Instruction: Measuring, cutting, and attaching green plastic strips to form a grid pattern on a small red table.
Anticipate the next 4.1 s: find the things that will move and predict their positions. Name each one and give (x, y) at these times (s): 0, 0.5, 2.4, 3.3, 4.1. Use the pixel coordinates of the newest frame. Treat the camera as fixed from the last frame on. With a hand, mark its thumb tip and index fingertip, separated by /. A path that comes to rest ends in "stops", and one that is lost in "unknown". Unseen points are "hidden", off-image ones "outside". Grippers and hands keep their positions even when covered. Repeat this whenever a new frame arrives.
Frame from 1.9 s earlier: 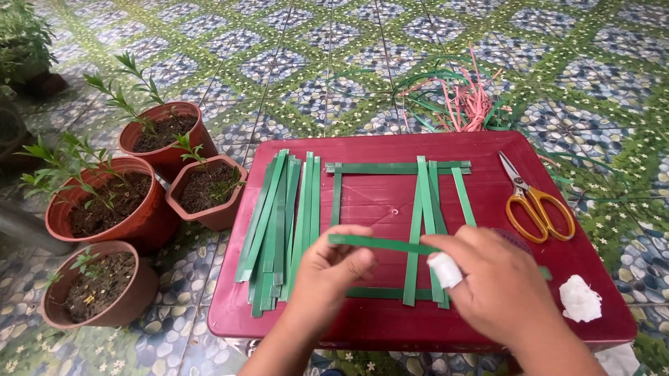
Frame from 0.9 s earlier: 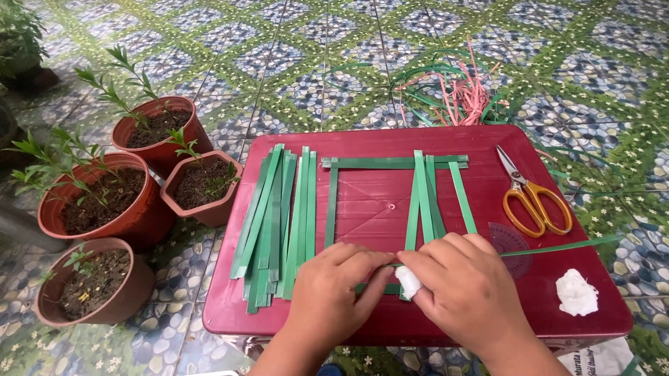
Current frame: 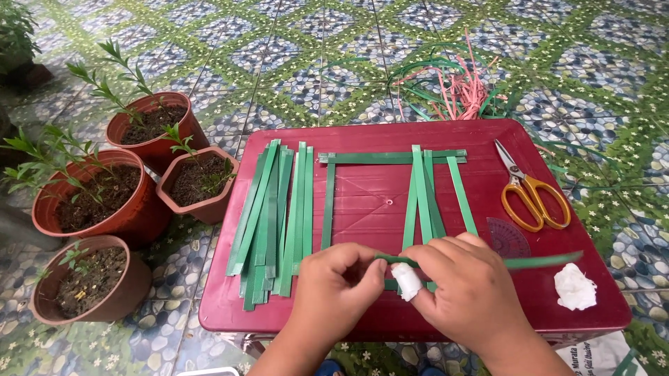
green plastic strip: (507, 263) (516, 283) (310, 292) (338, 294) (392, 258)
yellow-handled scissors: (525, 186) (525, 186) (525, 186) (522, 183) (442, 236)
left hand: (381, 267)/(380, 272) (386, 264)/(390, 263) (295, 206)/(305, 211) (356, 233)/(353, 234) (390, 267)/(394, 273)
right hand: (404, 266)/(405, 264) (410, 268)/(401, 252) outside (523, 199)/(550, 209) (422, 259)/(414, 252)

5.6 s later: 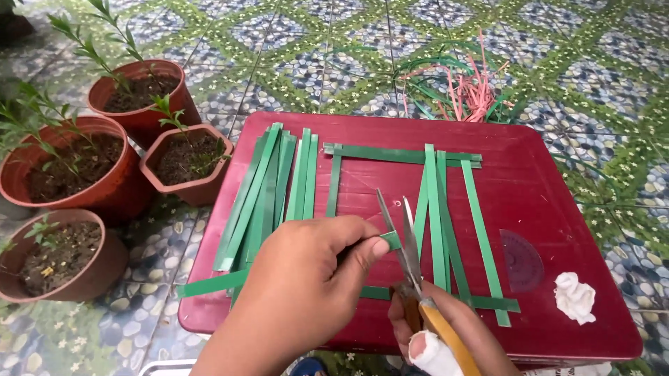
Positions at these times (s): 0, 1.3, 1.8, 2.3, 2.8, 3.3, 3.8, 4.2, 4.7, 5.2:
yellow-handled scissors: (416, 287) (414, 289) (415, 293) (412, 294) (410, 294) (431, 281) (415, 295) (414, 298) (412, 299) (430, 281)
left hand: (380, 242)/(352, 271) (377, 246)/(365, 268) (380, 246)/(352, 278) (375, 246)/(348, 278) (376, 248)/(344, 280) (378, 248)/(361, 278) (377, 246)/(352, 281) (379, 250)/(349, 284) (377, 252)/(345, 283) (378, 247)/(360, 276)
right hand: (388, 331)/(402, 332) (398, 339)/(392, 325) (395, 321)/(391, 325) (403, 314)/(393, 327) (393, 326)/(408, 342) (424, 290)/(405, 314) (397, 309)/(389, 320) (388, 339)/(393, 331) (416, 350)/(389, 312) (420, 324)/(401, 305)

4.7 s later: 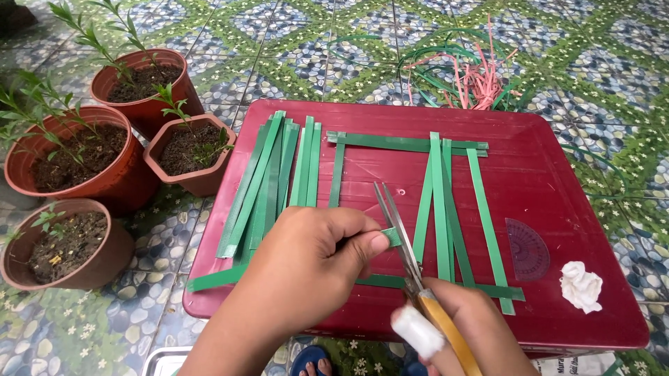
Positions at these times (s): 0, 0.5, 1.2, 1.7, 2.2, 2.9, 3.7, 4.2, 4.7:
green plastic strip: (240, 272) (238, 270) (319, 267) (299, 226) (265, 196) (244, 222) (238, 239) (229, 246) (244, 234)
yellow-handled scissors: (417, 284) (435, 265) (436, 261) (454, 256) (482, 243) (431, 273) (430, 273) (427, 272) (437, 266)
left hand: (381, 237)/(349, 268) (383, 232)/(365, 261) (291, 166)/(316, 167) (243, 150)/(245, 158) (393, 217)/(403, 209) (397, 210)/(386, 208) (403, 212)/(392, 212) stops
right hand: (420, 337)/(393, 300) (425, 310)/(406, 292) (394, 308)/(411, 294) (413, 299)/(422, 291) (429, 280)/(438, 270) (397, 300)/(394, 294) (404, 311)/(402, 304) (405, 303)/(405, 296) (411, 301)/(416, 311)

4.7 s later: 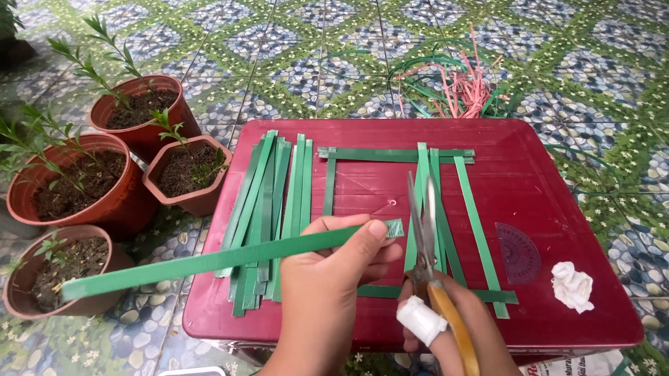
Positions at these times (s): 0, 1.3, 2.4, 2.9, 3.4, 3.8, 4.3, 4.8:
green plastic strip: (236, 257) (229, 268) (250, 239) (251, 221) (276, 200) (353, 215) (454, 232) (486, 254)
yellow-handled scissors: (428, 276) (434, 271) (524, 233) (518, 214) (557, 191) (544, 199) (555, 202) (555, 202)
left hand: (384, 228)/(377, 227) (384, 229)/(375, 229) (403, 245)/(394, 245) (394, 242)/(386, 241) (399, 272)/(398, 280) (386, 333)/(381, 332) (382, 303)/(370, 310) (383, 264)/(379, 250)
right hand: (404, 312)/(410, 322) (411, 296)/(410, 294) (470, 288)/(469, 272) (495, 265)/(489, 242) (561, 216)/(573, 213) (547, 217)/(559, 206) (403, 265)/(401, 270) (427, 247)/(418, 248)

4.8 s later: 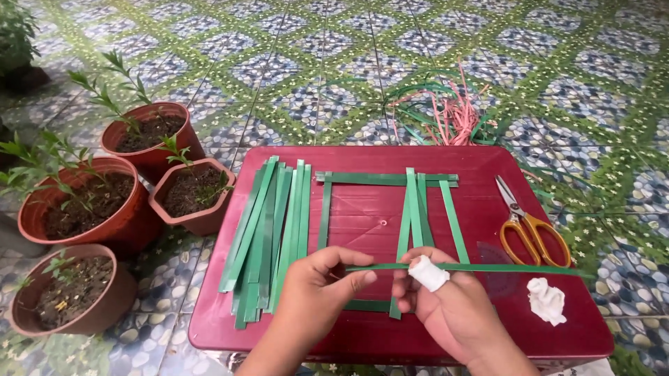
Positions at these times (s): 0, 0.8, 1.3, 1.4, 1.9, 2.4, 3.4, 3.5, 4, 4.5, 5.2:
green plastic strip: (465, 267) (452, 251) (447, 249) (450, 251) (467, 241) (437, 223) (445, 257) (436, 254) (435, 256) (428, 255) (438, 251)
left hand: (375, 276)/(371, 264) (340, 253)/(340, 238) (343, 257)/(345, 254) (344, 259)/(346, 254) (375, 289)/(380, 289) (365, 279)/(364, 293) (364, 291)/(366, 312) (357, 288)/(358, 312) (361, 288)/(360, 313) (369, 292)/(362, 312) (383, 297)/(387, 325)
right hand: (415, 262)/(407, 262) (439, 259)/(421, 237) (407, 288)/(407, 291) (409, 280)/(408, 265) (409, 281)/(394, 266) (414, 266)/(426, 247) (395, 276)/(397, 282) (427, 260)/(421, 255) (402, 280)/(397, 273) (513, 215)/(499, 227) (400, 274)/(391, 266)

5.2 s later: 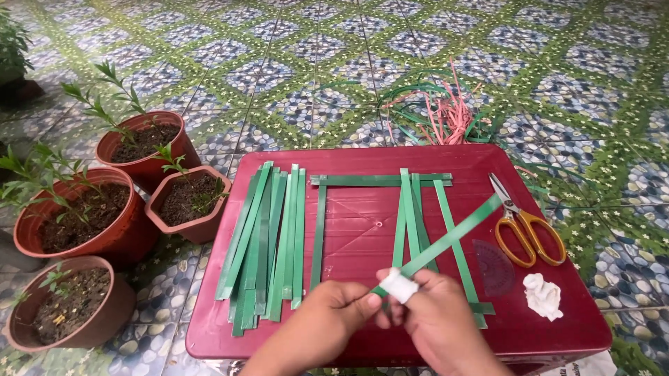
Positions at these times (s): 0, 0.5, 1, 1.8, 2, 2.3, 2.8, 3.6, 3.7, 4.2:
green plastic strip: (433, 251) (424, 260) (419, 263) (417, 286) (405, 282) (417, 246) (429, 256) (411, 241) (411, 243) (420, 274)
left hand: (379, 298)/(384, 327) (369, 300)/(371, 330) (368, 301)/(369, 333) (371, 276)/(406, 318) (407, 314)/(401, 319) (371, 306)/(377, 308) (372, 298)/(380, 321) (362, 284)/(357, 313) (366, 282)/(351, 319) (369, 293)/(365, 351)
right hand: (396, 275)/(387, 268) (405, 270)/(401, 266) (441, 255)/(430, 248) (422, 274)/(409, 239) (427, 283)/(398, 244) (406, 278)/(393, 257) (444, 253)/(436, 241) (408, 268)/(399, 258) (409, 266)/(397, 248) (472, 236)/(466, 221)

